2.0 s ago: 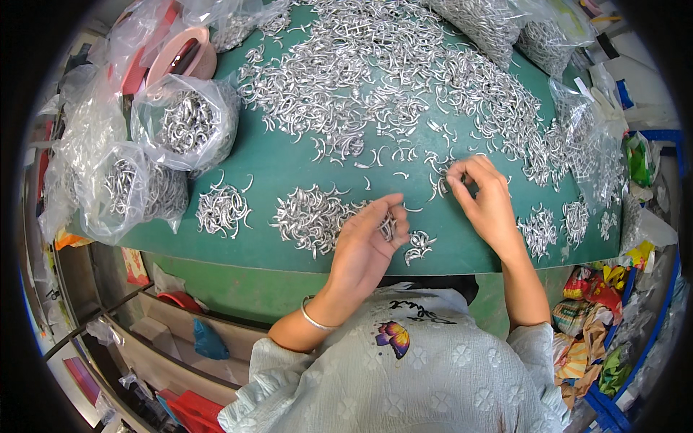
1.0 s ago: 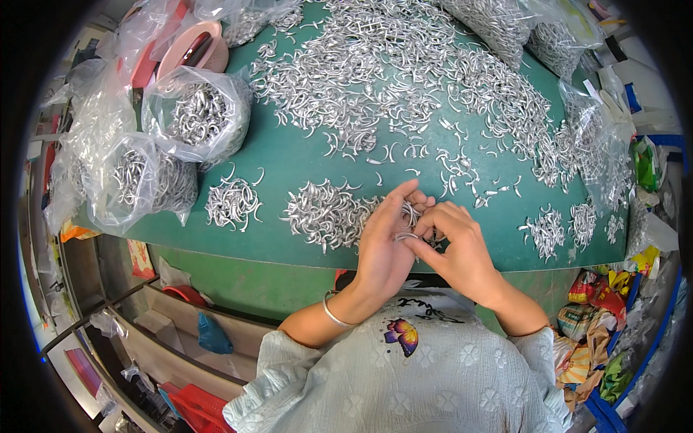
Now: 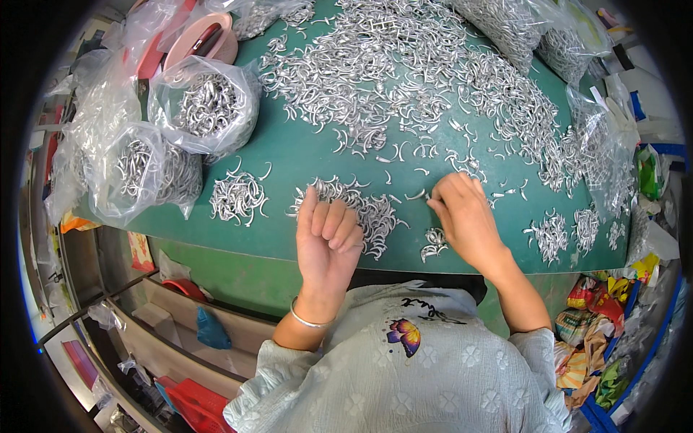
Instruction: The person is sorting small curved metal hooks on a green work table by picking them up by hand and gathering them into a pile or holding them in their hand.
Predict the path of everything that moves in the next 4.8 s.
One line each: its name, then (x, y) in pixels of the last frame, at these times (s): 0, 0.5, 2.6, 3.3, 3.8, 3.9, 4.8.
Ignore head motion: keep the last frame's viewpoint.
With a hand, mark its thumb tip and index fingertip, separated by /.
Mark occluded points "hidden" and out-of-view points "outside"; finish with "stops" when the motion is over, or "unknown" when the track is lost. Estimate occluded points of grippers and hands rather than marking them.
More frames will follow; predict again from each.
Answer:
small bunch of curved metal hooks: hidden hidden (392, 234) (405, 232) (416, 233) (421, 232) (425, 236)
left hand: (305, 189)/(310, 235) (311, 191)/(318, 238) (386, 196)/(395, 237) (403, 201)/(423, 209) (416, 206)/(434, 199) (416, 206)/(434, 198) (423, 214)/(439, 203)
right hand: (433, 203)/(438, 200) (425, 202)/(427, 192) (422, 142)/(422, 123) (501, 151)/(502, 138) (473, 156)/(473, 156) (482, 159)/(485, 155) (460, 150)/(465, 145)

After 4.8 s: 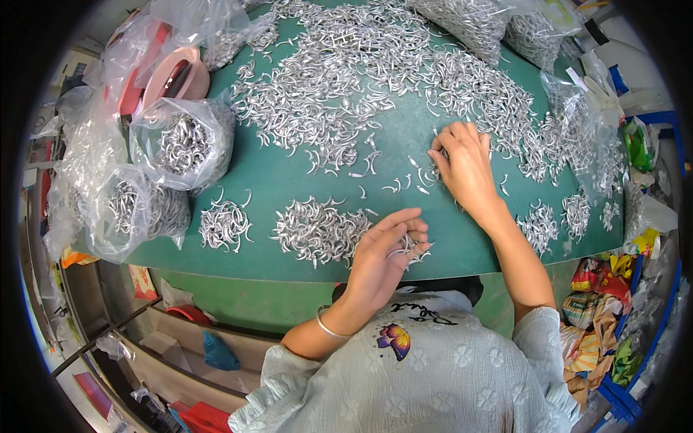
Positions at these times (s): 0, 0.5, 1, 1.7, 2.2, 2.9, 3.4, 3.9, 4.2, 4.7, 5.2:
small bunch of curved metal hooks: (405, 246) (401, 247) (413, 248) (411, 243) (420, 234) (417, 240) (417, 243) (428, 241) (436, 235) (439, 230) (430, 236)
left hand: (400, 224)/(417, 211) (400, 221)/(420, 215) (413, 223)/(430, 213) (411, 223)/(426, 211) (410, 214)/(432, 204) (411, 216)/(432, 212) (411, 217)/(430, 215) (425, 218)/(443, 215) (433, 211)/(447, 203) (443, 205)/(458, 198) (432, 210)/(443, 200)
right hand: (434, 154)/(439, 149) (424, 170)/(431, 165) (450, 154)/(455, 146) (457, 148)/(459, 144) (459, 189)/(453, 176) (458, 187)/(463, 180) (470, 177)/(472, 174) (478, 157)/(478, 149) (481, 175)/(485, 170) (473, 150)/(475, 138) (447, 184)/(452, 143)

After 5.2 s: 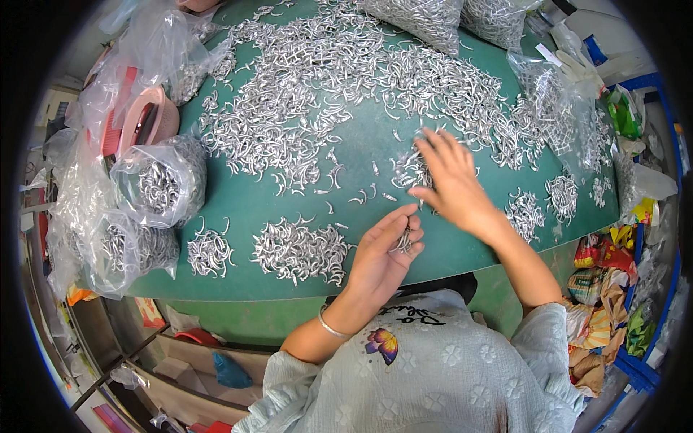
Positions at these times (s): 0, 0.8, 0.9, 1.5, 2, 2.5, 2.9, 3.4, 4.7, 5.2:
small bunch of curved metal hooks: (403, 241) (385, 252) (390, 249) (396, 251) (394, 254) (393, 253) (394, 254) (395, 263) (390, 253) (390, 253)
left hand: (402, 216)/(414, 203) (385, 233)/(394, 215) (390, 235)/(399, 217) (395, 239)/(405, 220) (394, 241)/(404, 221) (391, 239)/(403, 222) (392, 240)/(403, 222) (393, 235)/(409, 232) (386, 229)/(402, 216) (388, 235)/(401, 216)
right hand: (419, 186)/(418, 142) (442, 169)/(443, 160) (415, 180)/(416, 170) (411, 171)/(415, 167) (418, 165)/(427, 163) (445, 161)/(450, 158) (453, 180)/(454, 177) (419, 175)/(419, 169) (450, 169)/(456, 166) (505, 148)/(492, 128)

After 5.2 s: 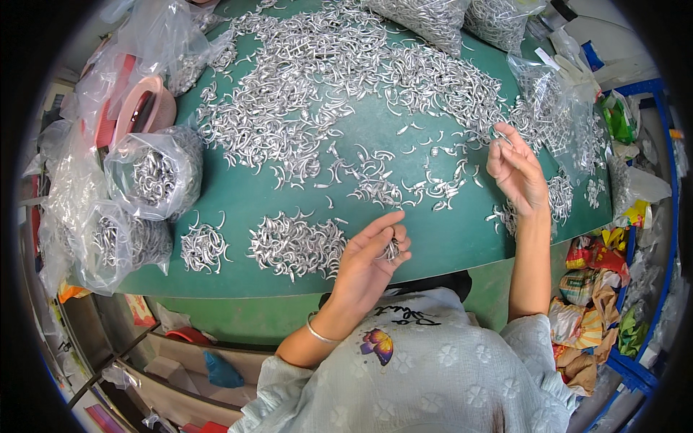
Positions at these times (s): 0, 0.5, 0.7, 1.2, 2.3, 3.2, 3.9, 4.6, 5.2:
small bunch of curved metal hooks: (391, 249) (389, 249) (392, 251) (386, 253) (384, 253) (381, 254) (382, 238) (390, 248) (382, 252)
left hand: (389, 231)/(402, 212) (386, 231)/(399, 214) (389, 232)/(402, 216) (383, 235)/(397, 218) (382, 235)/(395, 218) (379, 235)/(394, 218) (374, 220)/(386, 202) (385, 233)/(393, 213) (379, 237)/(387, 215)
right hand: (506, 148)/(494, 128) (475, 177)/(483, 169) (448, 201)/(454, 189) (435, 193)/(444, 190) (468, 163)/(477, 157) (384, 159)/(386, 151) (410, 196)/(408, 182) (402, 152)/(405, 145) (433, 109)/(429, 127)

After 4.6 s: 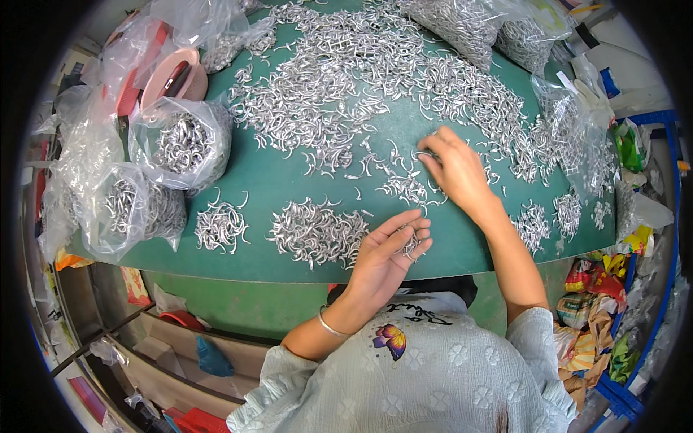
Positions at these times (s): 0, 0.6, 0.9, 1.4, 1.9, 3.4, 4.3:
small bunch of curved metal hooks: (410, 245) (402, 247) (397, 250) (400, 250) (393, 251) (395, 250) (398, 248)
left hand: (407, 229)/(416, 211) (401, 233)/(410, 212) (393, 235)/(401, 215) (396, 233)/(406, 213) (394, 234)/(405, 216) (390, 224)/(406, 218) (398, 227)/(409, 218)
right hand: (427, 155)/(431, 149) (462, 117)/(458, 133) (477, 160)/(464, 178) (555, 208)/(557, 203) (407, 204)/(398, 173) (444, 199)/(448, 178) (458, 155)/(457, 146)

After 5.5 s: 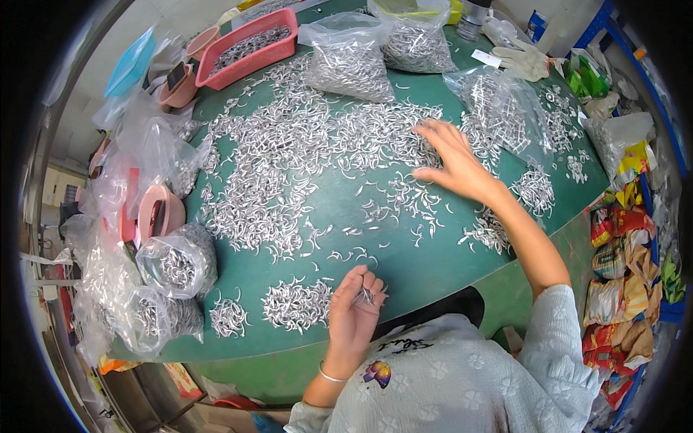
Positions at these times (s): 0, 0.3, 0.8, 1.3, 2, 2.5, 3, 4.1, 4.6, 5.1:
small bunch of curved metal hooks: (364, 296) (356, 297) (358, 295) (352, 302) hidden hidden hidden (325, 304) stops
left hand: (356, 278)/(362, 267) (348, 280)/(355, 268) (350, 280)/(356, 268) (343, 287)/(350, 276) (403, 191)/(415, 183) (376, 61)/(402, 59) (296, 82)/(297, 77) (316, 288)/(321, 274) (322, 291)/(327, 279) (318, 293)/(323, 283)
right hand: (418, 175)/(417, 132) (386, 155)/(387, 124) (359, 199)/(354, 160) (378, 134)/(368, 132) (359, 126)/(353, 110) (333, 178)/(329, 164) (375, 130)/(365, 138) (325, 193)/(324, 182) (328, 191)/(324, 187) (345, 193)/(344, 185)

